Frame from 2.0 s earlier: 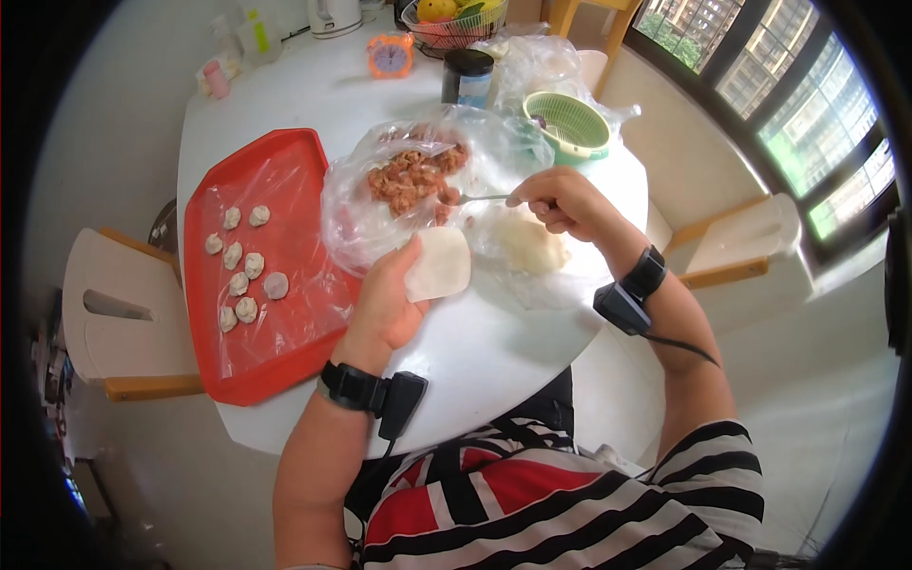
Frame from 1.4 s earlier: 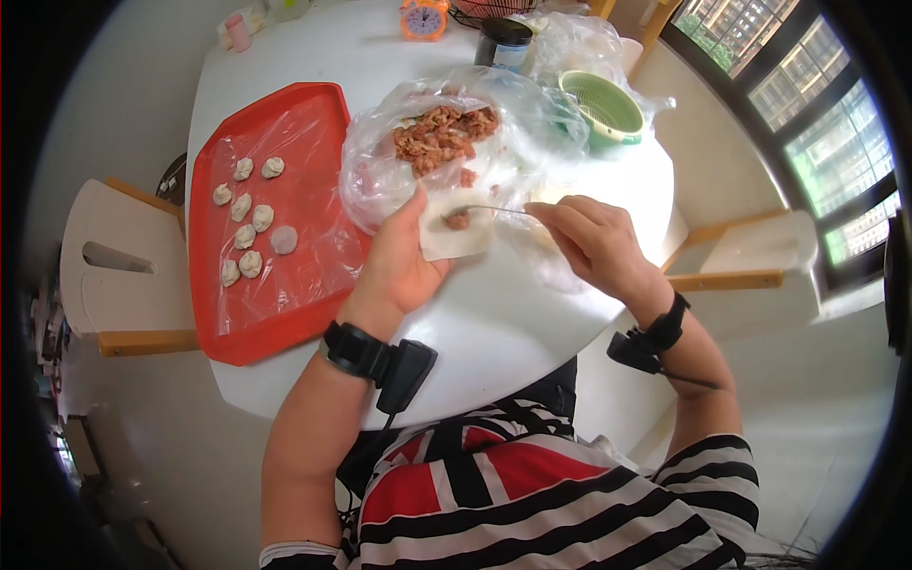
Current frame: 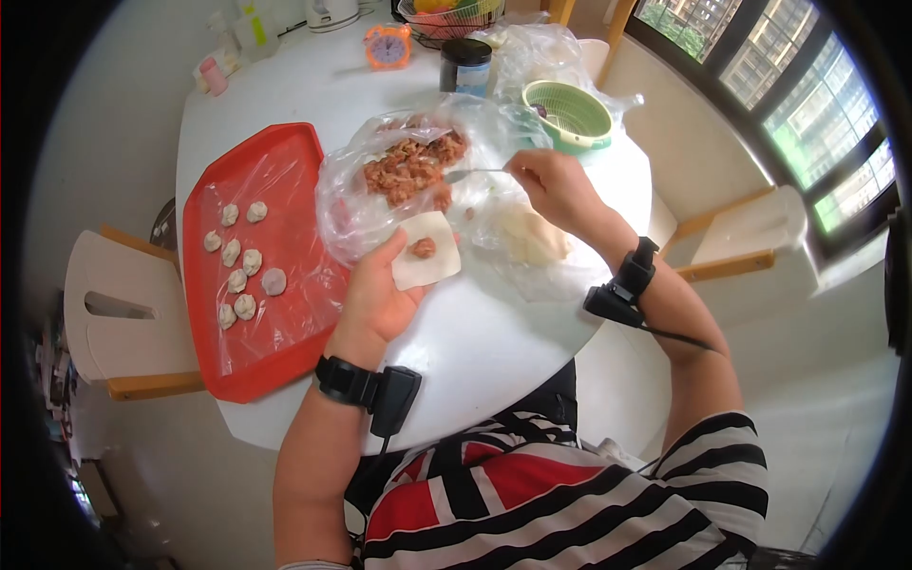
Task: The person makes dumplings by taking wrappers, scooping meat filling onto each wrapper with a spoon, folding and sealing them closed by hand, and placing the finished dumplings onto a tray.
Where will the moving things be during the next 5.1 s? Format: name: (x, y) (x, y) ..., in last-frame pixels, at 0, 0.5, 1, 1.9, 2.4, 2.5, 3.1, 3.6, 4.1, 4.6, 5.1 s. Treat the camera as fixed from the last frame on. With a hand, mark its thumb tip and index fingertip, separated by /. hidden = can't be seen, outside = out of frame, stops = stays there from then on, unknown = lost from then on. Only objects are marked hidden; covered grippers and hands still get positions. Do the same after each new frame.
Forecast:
metal spoon: (494, 171) (493, 192) (498, 175) (494, 193) (462, 230) (458, 226) (515, 187) (493, 195) stops
left hand: (403, 222)/(432, 217) (401, 223)/(429, 216) (398, 221)/(426, 216) (395, 220)/(421, 212) (390, 216)/(428, 206) (388, 217)/(429, 205) (386, 208)/(427, 201) (407, 214)/(445, 208) (427, 230)/(448, 215) (448, 242)/(461, 235) (439, 261)/(439, 222)
right hand: (518, 171)/(512, 169) (516, 184)/(510, 193) (519, 175)/(512, 176) (524, 181)/(513, 195) (503, 242)/(487, 228) (508, 237)/(488, 225) (539, 195)/(534, 188) (491, 270)/(470, 256) (470, 243)/(473, 236) (476, 249)/(465, 229) (448, 251)/(438, 238)

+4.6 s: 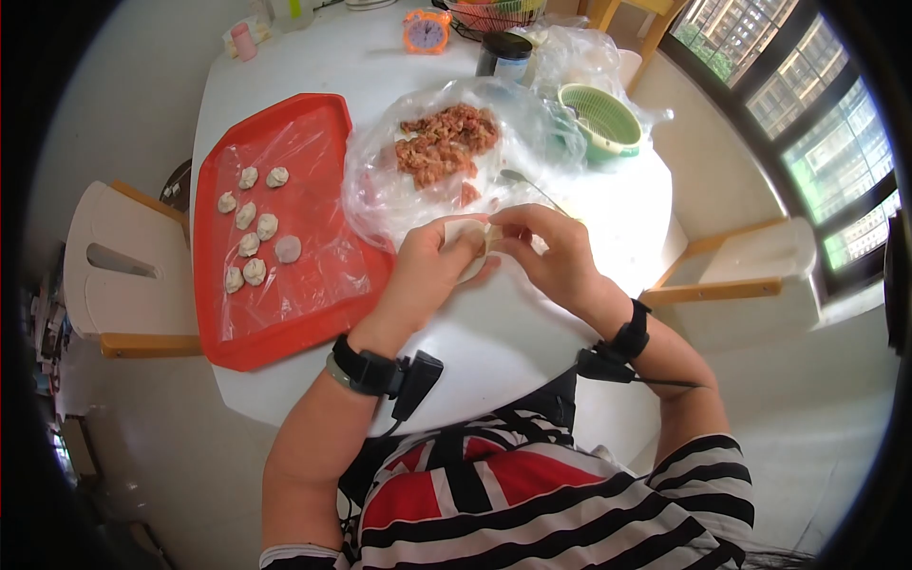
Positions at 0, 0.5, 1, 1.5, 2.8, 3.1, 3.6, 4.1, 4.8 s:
white dumpling wrapper: (470, 241) (462, 240) (486, 188) (482, 212) (477, 229) (487, 237) (479, 228) (472, 223) (459, 220)
left hand: (478, 227)/(491, 222) (465, 246)/(468, 207) (456, 193)/(466, 169) (474, 213)/(478, 200) (469, 220)/(475, 207) (491, 235)/(494, 218) (485, 230)/(485, 209) (478, 215)/(475, 197) (473, 217)/(466, 190)
right hand: (506, 237)/(498, 216) (478, 236)/(470, 221) (515, 184)/(520, 183) (498, 207)/(501, 206) (508, 235)/(500, 207) (521, 247)/(503, 232) (511, 211)/(506, 212) (505, 236)/(502, 217) (491, 217)/(497, 206)

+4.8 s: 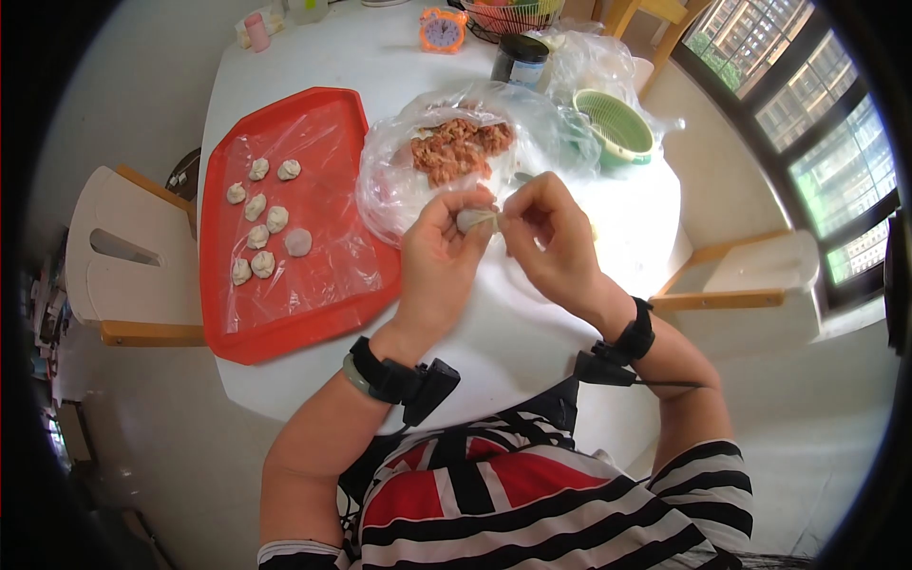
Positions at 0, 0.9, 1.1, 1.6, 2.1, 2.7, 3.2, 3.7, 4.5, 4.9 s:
metal spoon: (530, 178) (530, 178) (530, 178) (530, 178) (530, 178) (530, 178) (530, 178) (530, 178) (530, 178) (564, 197)
white dumpling wrapper: (477, 221) (486, 212) (474, 201) (481, 211) (493, 220) (308, 163) (252, 169) (270, 184) stops
white dumpling wrapper: hidden (582, 239) (582, 239) (582, 239) (582, 239) (582, 239) (582, 239) (580, 233) (526, 261) (441, 220)
left hand: (491, 218)/(484, 192) (485, 215)/(477, 199) (471, 209)/(460, 190) (482, 214)/(480, 184) (507, 225)/(499, 191) (320, 155)/(328, 153) (256, 163)/(261, 166) (264, 129)/(259, 130) (524, 229)/(537, 221) (430, 193)/(443, 184)
right hand: (509, 219)/(515, 208) (510, 215)/(518, 205) (502, 220)/(504, 212) (501, 210)/(508, 183) (517, 207)/(534, 193) (561, 204)/(562, 202) (656, 188)/(655, 186) (586, 249)/(590, 240) (572, 217)/(572, 209) (589, 215)/(594, 207)

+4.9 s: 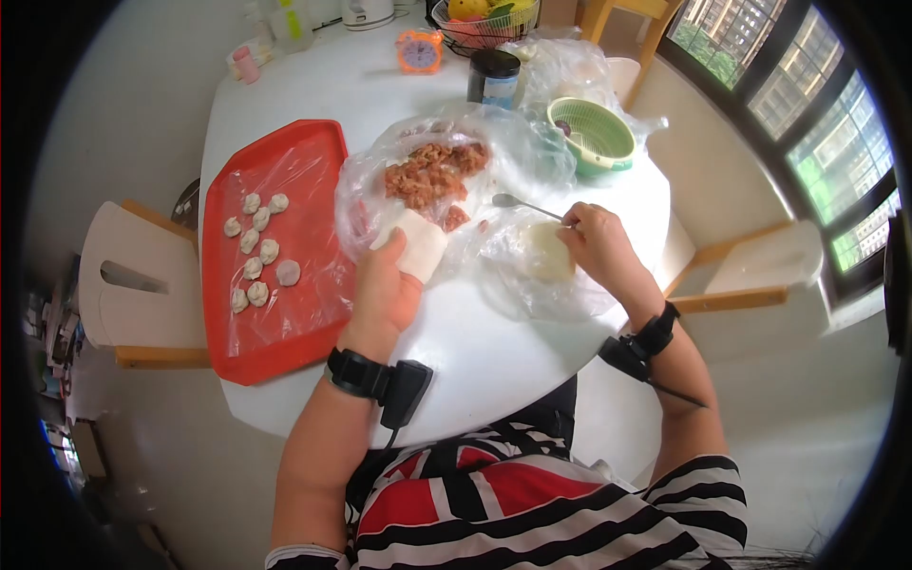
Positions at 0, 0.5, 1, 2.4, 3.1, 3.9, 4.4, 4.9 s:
metal spoon: (542, 211) (512, 159) (501, 168) (495, 225) (493, 225) (520, 186) (506, 197) (508, 204)
white dumpling wrapper: (415, 245) (417, 244) (419, 244) (438, 254) stops
left hand: (399, 222)/(415, 211) (401, 222)/(421, 211) (401, 220)/(421, 209) (405, 221)/(444, 209) (410, 222)/(448, 213) unknown
right hand: (564, 228)/(569, 220) (531, 172)/(527, 165) (525, 182)/(520, 176) (521, 228)/(517, 230) (536, 242)/(518, 225) (546, 191)/(541, 189) (523, 194)/(521, 197) (536, 202)/(528, 207)

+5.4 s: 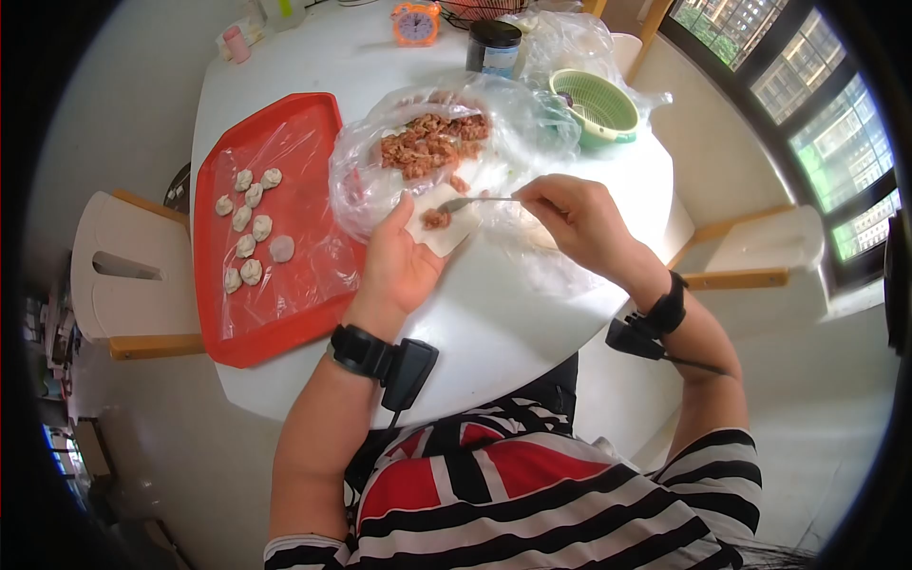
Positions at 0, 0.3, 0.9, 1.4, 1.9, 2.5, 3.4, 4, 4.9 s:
metal spoon: (496, 198) (500, 187) (506, 159) (513, 153) (504, 157) (494, 192) (526, 174) (527, 189) (527, 189)
white dumpling wrapper: (440, 221) (440, 222) (440, 219) (440, 220) (439, 219) (438, 221) (439, 220) (460, 223) (462, 242)
left hand: (406, 190)/(447, 176) (406, 190)/(450, 176) (406, 187)/(446, 182) (406, 187)/(447, 181) (404, 185)/(447, 180) (401, 185)/(443, 178) (400, 184)/(451, 178) (412, 180)/(471, 181) (427, 190)/(474, 190)
right hand: (533, 203)/(526, 200) (538, 199)/(529, 192) (531, 159)/(527, 159) (534, 153)/(532, 153) (519, 156)/(519, 156) (527, 193)/(520, 195) (550, 193)/(537, 177) (525, 224)/(516, 198) (496, 233)/(498, 221)

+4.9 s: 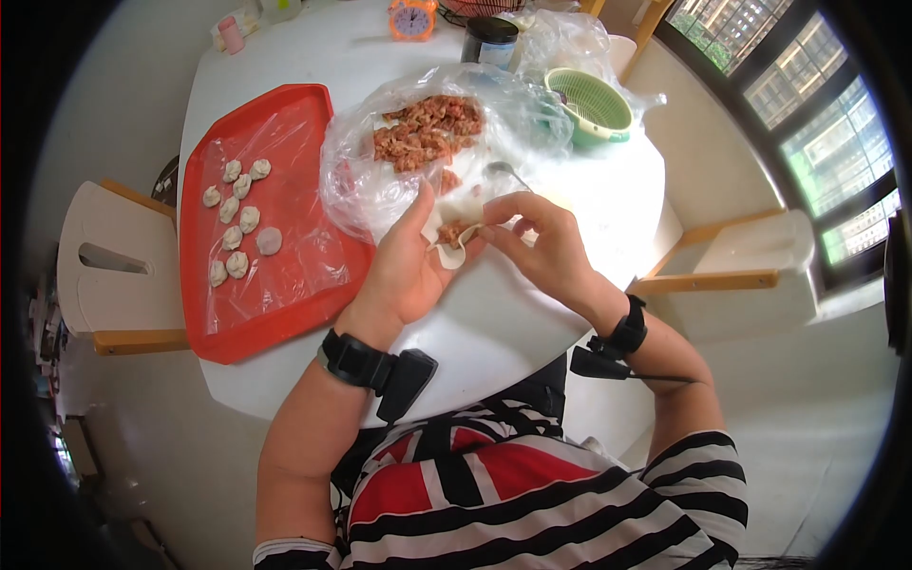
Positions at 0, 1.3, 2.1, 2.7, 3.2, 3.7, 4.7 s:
white dumpling wrapper: (455, 235) (458, 230) (488, 234) (485, 231) (484, 235) (492, 229) (413, 185)
left hand: (421, 182)/(468, 184) (414, 171)/(481, 192) (480, 220)/(482, 213) (487, 230)/(482, 216) (483, 231)/(479, 214) (482, 244)/(483, 224) (423, 190)/(417, 167)
right hand: (489, 227)/(492, 215) (479, 249)/(465, 234) (497, 226)/(493, 219) (499, 225)/(500, 219) (516, 240)/(505, 229) (509, 228)/(524, 230) (450, 190)/(439, 187)

